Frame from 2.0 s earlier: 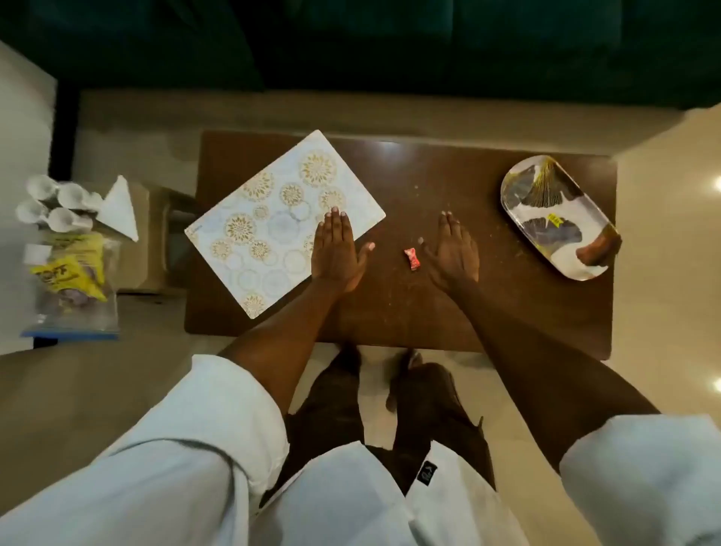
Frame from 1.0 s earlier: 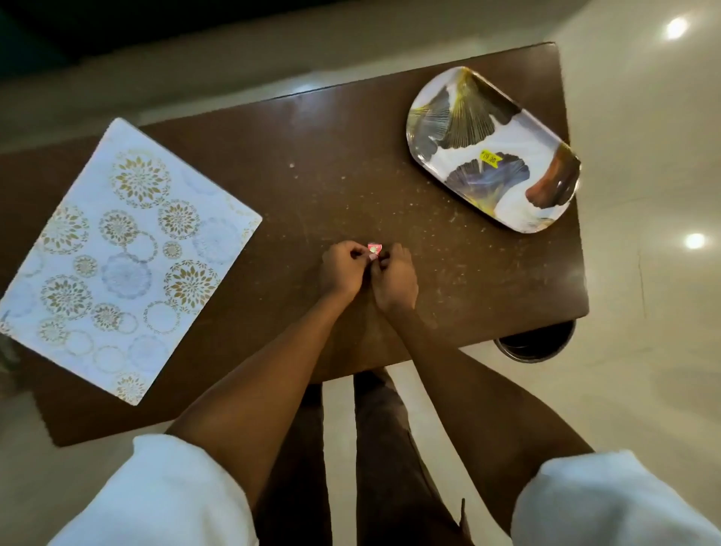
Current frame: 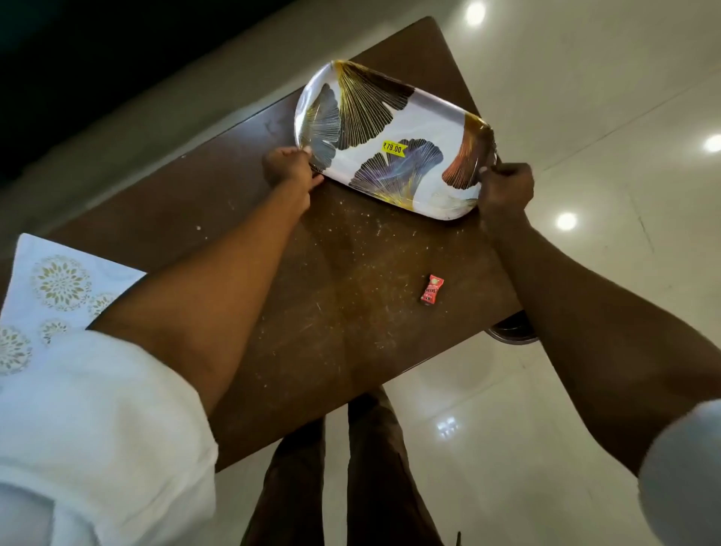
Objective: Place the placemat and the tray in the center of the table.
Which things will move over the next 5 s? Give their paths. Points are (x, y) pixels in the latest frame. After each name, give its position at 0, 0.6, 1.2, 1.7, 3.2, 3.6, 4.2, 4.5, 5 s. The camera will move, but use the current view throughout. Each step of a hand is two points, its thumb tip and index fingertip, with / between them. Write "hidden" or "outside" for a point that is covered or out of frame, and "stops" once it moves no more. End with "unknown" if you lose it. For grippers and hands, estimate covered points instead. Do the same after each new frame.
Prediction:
white placemat with gold floral pattern: (56, 315) (56, 315) (56, 315) (82, 357) (227, 291) (227, 291) (229, 294) (229, 292) (238, 302)
leaf-patterned tray: (394, 141) (429, 155) stops
left hand: (308, 152)/(305, 155) (354, 117)/(348, 118) (133, 374)/(100, 375) (91, 422)/(42, 458) (197, 355)/(129, 343) (198, 356)/(129, 343) (196, 359)/(128, 346) (199, 358)/(129, 345) (233, 275)/(174, 244)
right hand: (485, 173)/(501, 173) (466, 236)/(485, 241) (197, 323)/(196, 276) (104, 359)/(80, 301) (258, 321)/(277, 260) (260, 323)/(279, 261) (262, 326)/(280, 264) (263, 326)/(281, 264) (299, 270)/(339, 223)

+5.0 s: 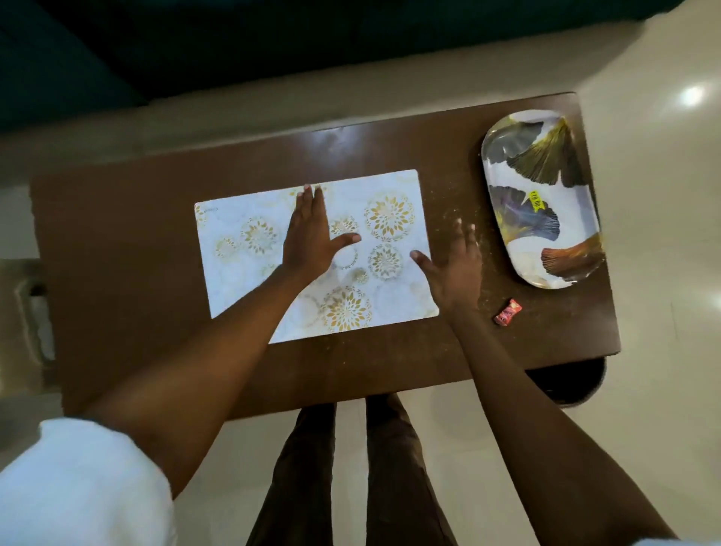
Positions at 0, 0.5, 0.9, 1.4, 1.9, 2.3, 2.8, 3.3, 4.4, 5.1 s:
leaf-patterned tray: (542, 199) (534, 202) (520, 205) (508, 202) (388, 203) (324, 259) (332, 266) (330, 260) stops
left hand: (359, 233)/(315, 192) (533, 126)/(515, 110) (531, 108)/(523, 108) (496, 107)/(491, 106) (287, 180)/(286, 183) (212, 269)/(213, 271) (223, 268)/(223, 271) (223, 263)/(221, 265) (226, 264)/(224, 264) (218, 282)/(213, 251)
right hand: (415, 249)/(459, 224) (575, 279)/(600, 300) (564, 274)/(574, 285) (565, 267)/(575, 276) (474, 207)/(487, 204) (394, 239)/(403, 229) (400, 255)/(408, 242) (398, 250)/(404, 237) (397, 243)/(404, 228) (413, 280)/(415, 255)

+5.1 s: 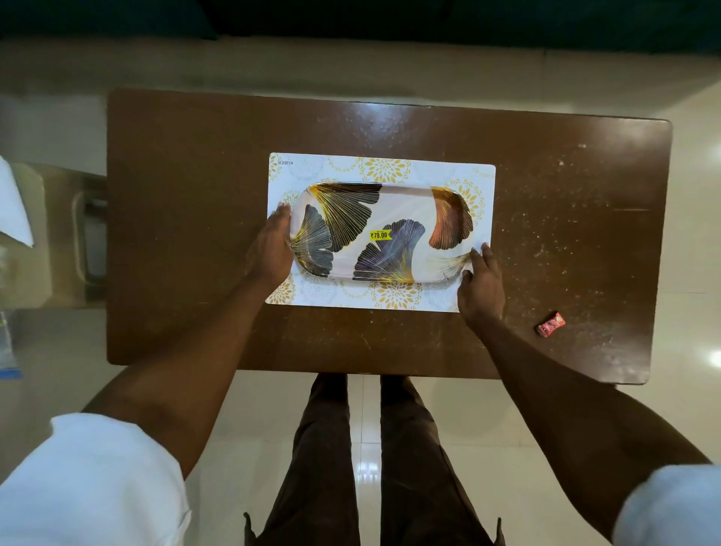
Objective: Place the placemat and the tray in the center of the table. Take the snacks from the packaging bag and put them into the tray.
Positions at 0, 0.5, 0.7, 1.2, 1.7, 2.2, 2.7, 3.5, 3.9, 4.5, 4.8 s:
clear zip bag with blue seal: (8, 321) (8, 321) (8, 321) (8, 321) (8, 321) (8, 321) (8, 321) outside outside outside hidden
bunch of yellow snack packets: outside outside outside outside outside outside outside outside (16, 275) outside outside
left hand: (282, 237)/(282, 205) (281, 244)/(283, 210) (281, 247)/(283, 213) (285, 245)/(285, 212) (279, 254)/(279, 218) (170, 211)/(145, 190) outside outside outside outside outside
right hand: (470, 274)/(476, 250) (460, 281)/(478, 249) (460, 282)/(477, 248) (460, 285)/(477, 250) (460, 279)/(478, 252) (379, 188)/(396, 161) outside outside outside outside outside

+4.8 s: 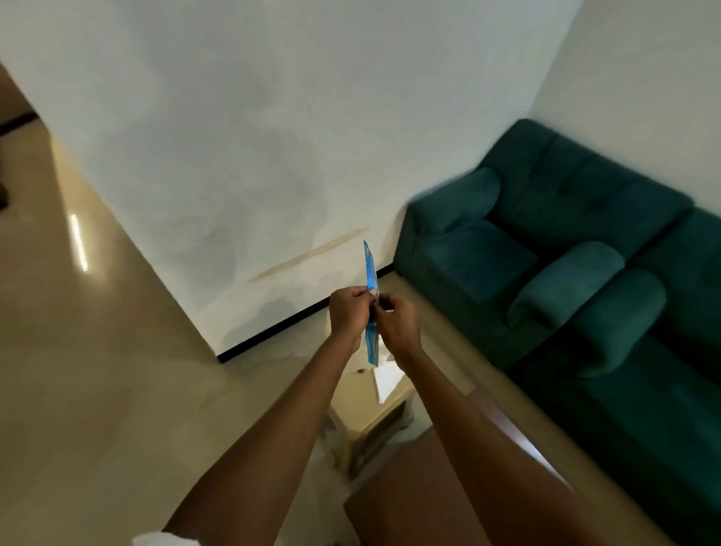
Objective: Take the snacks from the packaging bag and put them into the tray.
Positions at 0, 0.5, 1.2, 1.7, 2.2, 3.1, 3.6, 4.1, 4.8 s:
clear zip bag with blue seal: (371, 321) (545, 412) outside outside outside outside outside outside outside
bunch of yellow snack packets: (385, 398) (544, 450) outside outside outside hidden hidden outside outside
left hand: (377, 293)/(381, 295) (638, 382)/(639, 378) outside outside outside outside outside outside outside
right hand: (379, 302)/(374, 304) (642, 390)/(637, 379) outside outside outside unknown

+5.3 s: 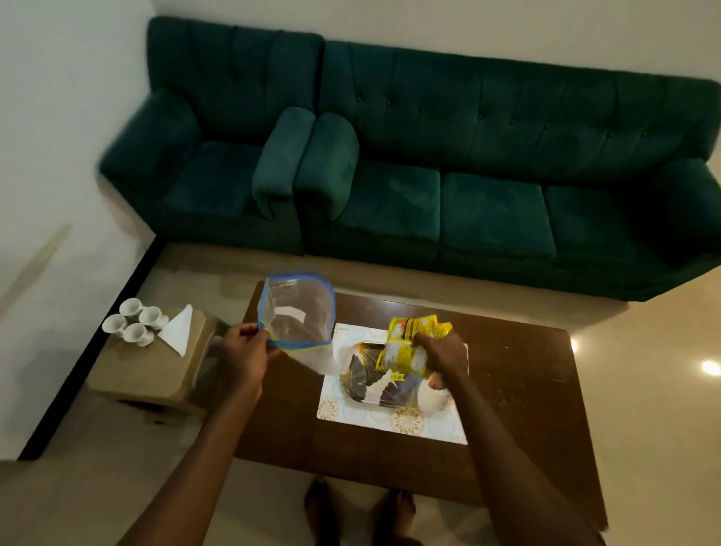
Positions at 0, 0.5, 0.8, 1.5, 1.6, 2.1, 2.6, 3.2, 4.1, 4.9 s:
clear zip bag with blue seal: (302, 321) (302, 323) (301, 325) (329, 325) (325, 312) (329, 279) (393, 190) (421, 187) (397, 243) (428, 228)
bunch of yellow snack packets: (413, 343) (390, 358) (372, 365) stops
left hand: (263, 334)/(257, 330) (268, 337)/(263, 335) (269, 341)/(263, 340) (280, 277)/(287, 274) (280, 250)/(288, 248) (245, 121)/(296, 155) (321, 186)/(324, 188) (323, 161)/(326, 171) (350, 224)/(319, 214) (418, 243)/(388, 199)
right hand: (418, 339)/(421, 343) (381, 345)/(401, 338) (354, 353)/(375, 352) (354, 306)/(350, 260) (364, 302)/(349, 248) (393, 253)/(390, 241) (459, 188)/(457, 190) (514, 173)/(504, 187) (458, 242)/(475, 234) (431, 214)/(434, 208)

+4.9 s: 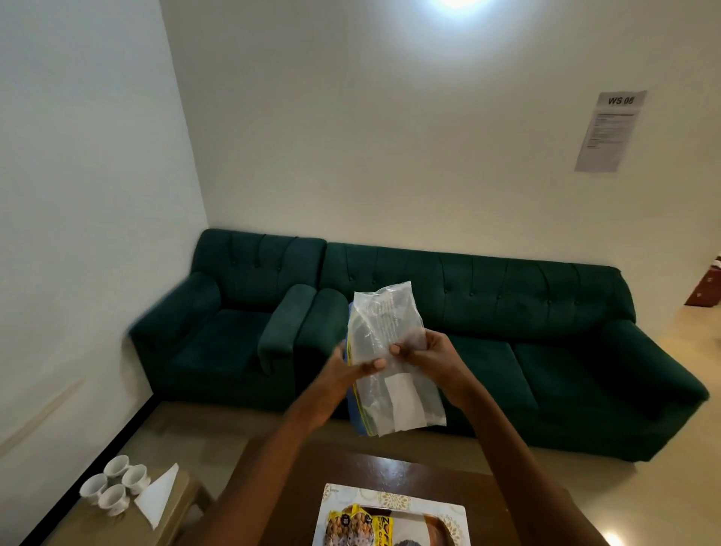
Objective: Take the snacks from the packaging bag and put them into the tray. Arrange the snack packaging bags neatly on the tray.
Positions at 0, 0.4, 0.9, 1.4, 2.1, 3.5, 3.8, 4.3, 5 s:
clear zip bag with blue seal: (391, 360) (392, 364) (380, 367) (375, 374) (402, 346) outside outside outside outside
left hand: (384, 368)/(366, 344) (375, 371)/(377, 370) (357, 371)/(365, 365) (354, 381)/(363, 361) (421, 350)/(419, 341) outside outside outside outside
right hand: (391, 350)/(393, 347) (398, 355)/(397, 350) (400, 371)/(389, 352) (407, 378)/(396, 360) (443, 385)/(422, 365) outside outside outside outside

